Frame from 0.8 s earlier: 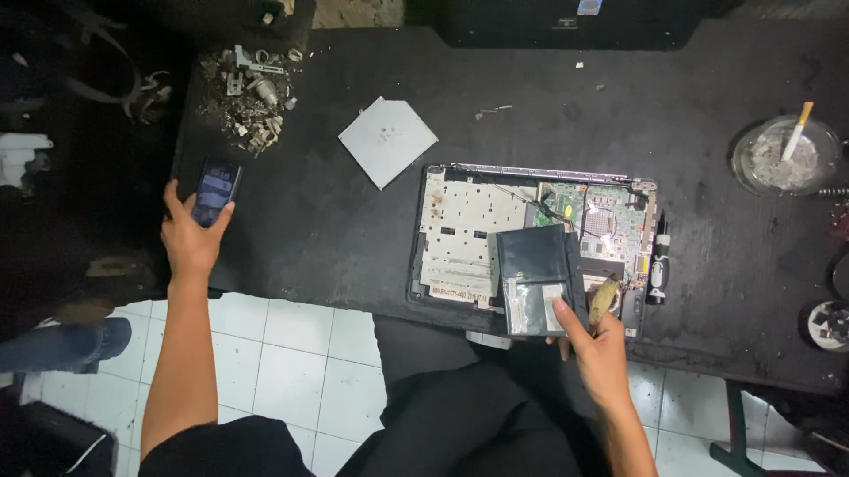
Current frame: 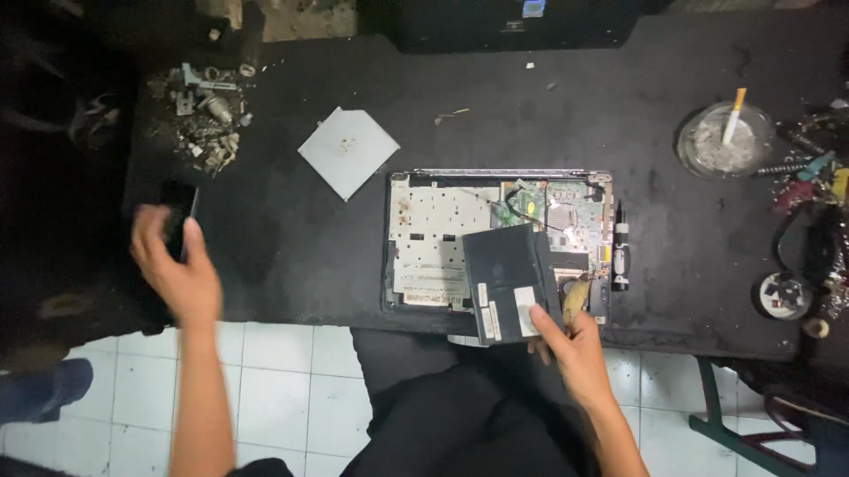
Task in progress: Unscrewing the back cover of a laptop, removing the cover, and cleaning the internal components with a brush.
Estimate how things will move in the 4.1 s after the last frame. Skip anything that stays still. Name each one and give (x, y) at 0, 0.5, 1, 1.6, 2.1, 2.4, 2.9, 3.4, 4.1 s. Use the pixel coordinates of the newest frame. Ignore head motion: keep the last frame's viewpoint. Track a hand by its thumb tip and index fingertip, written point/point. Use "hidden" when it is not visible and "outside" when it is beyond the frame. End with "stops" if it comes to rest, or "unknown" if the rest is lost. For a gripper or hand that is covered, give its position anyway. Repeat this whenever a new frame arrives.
black laptop battery: (507, 284) (478, 288) (483, 292) (482, 291) (469, 279) (491, 294) (490, 282) (503, 291) (483, 257)
wooden-handled paintbrush: (576, 299) (608, 299) (598, 279) (598, 294) (583, 319) (579, 308) (570, 307) (600, 257) (515, 322)
left hand: (187, 223)/(166, 211) (449, 284)/(436, 268) (461, 280)/(466, 259) (456, 275)/(464, 255) (452, 266)/(448, 248) (476, 262)/(456, 247) (465, 287)/(458, 255) (485, 302)/(496, 278) (432, 268)/(480, 244)
right hand: (532, 309)/(547, 340) (593, 287)/(563, 300) (576, 260)/(568, 282) (567, 280)/(572, 307) (548, 312)/(558, 336) (535, 310)/(544, 315) (524, 301)/(538, 307) (567, 239)/(570, 258) (473, 313)/(485, 319)

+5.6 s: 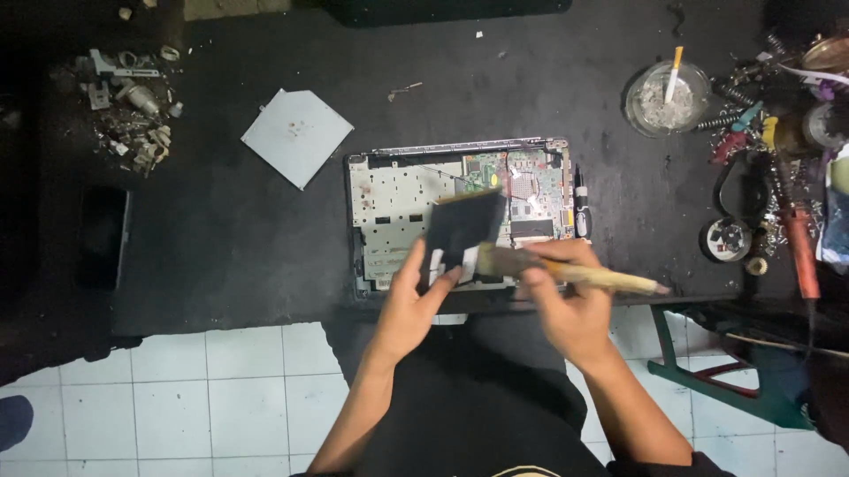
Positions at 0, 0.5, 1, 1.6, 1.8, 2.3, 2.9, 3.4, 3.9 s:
black laptop battery: (463, 238) (458, 257) (476, 253) (447, 266) (449, 264) (454, 270) (453, 284) (464, 300) (465, 302)
wooden-handled paintbrush: (568, 272) (563, 270) (488, 323) (611, 230) (603, 229) (628, 243) (700, 301) (594, 324) (597, 330)
left hand: (463, 266)/(448, 235) (457, 270)/(458, 252) (472, 290)/(468, 256) (444, 275)/(441, 265) (447, 277)/(443, 264) (451, 277)/(449, 261) (429, 299)/(431, 288) (431, 318)/(433, 314) (427, 315)/(434, 318)
right hand: (522, 267)/(529, 250) (513, 239)/(519, 249) (442, 310)/(453, 309) (581, 214)/(580, 220) (562, 217)/(563, 219) (597, 228)/(589, 229) (658, 297)/(629, 305) (525, 325)/(517, 315) (524, 337)/(515, 316)

